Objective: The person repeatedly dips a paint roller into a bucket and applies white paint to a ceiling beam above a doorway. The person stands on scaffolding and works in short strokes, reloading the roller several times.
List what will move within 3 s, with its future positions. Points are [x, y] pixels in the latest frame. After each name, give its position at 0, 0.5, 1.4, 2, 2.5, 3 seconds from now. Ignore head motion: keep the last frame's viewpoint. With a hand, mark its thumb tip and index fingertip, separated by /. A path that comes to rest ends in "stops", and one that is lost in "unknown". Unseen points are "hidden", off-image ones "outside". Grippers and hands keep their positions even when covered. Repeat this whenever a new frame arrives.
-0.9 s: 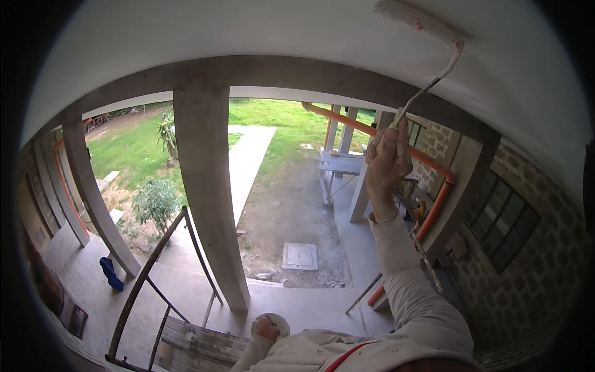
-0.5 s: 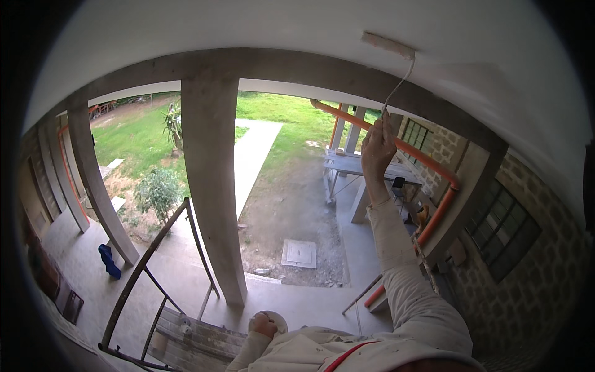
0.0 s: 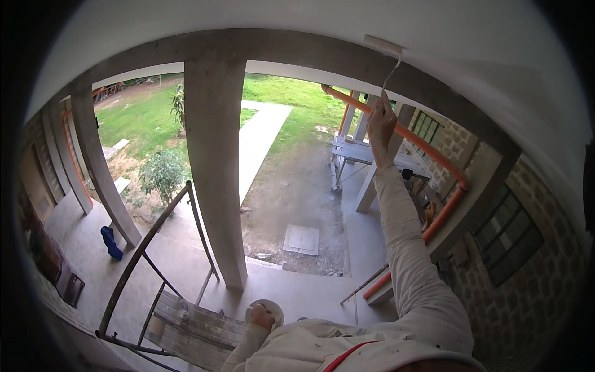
paint roller: [384, 45] [369, 49] [386, 32] [429, 5] [489, 6] [420, 25]
right hand: [379, 102]/[380, 95] [370, 84]/[368, 81] [377, 107]/[378, 96] [397, 123]/[408, 101] [421, 140]/[441, 115] [403, 123]/[408, 104]

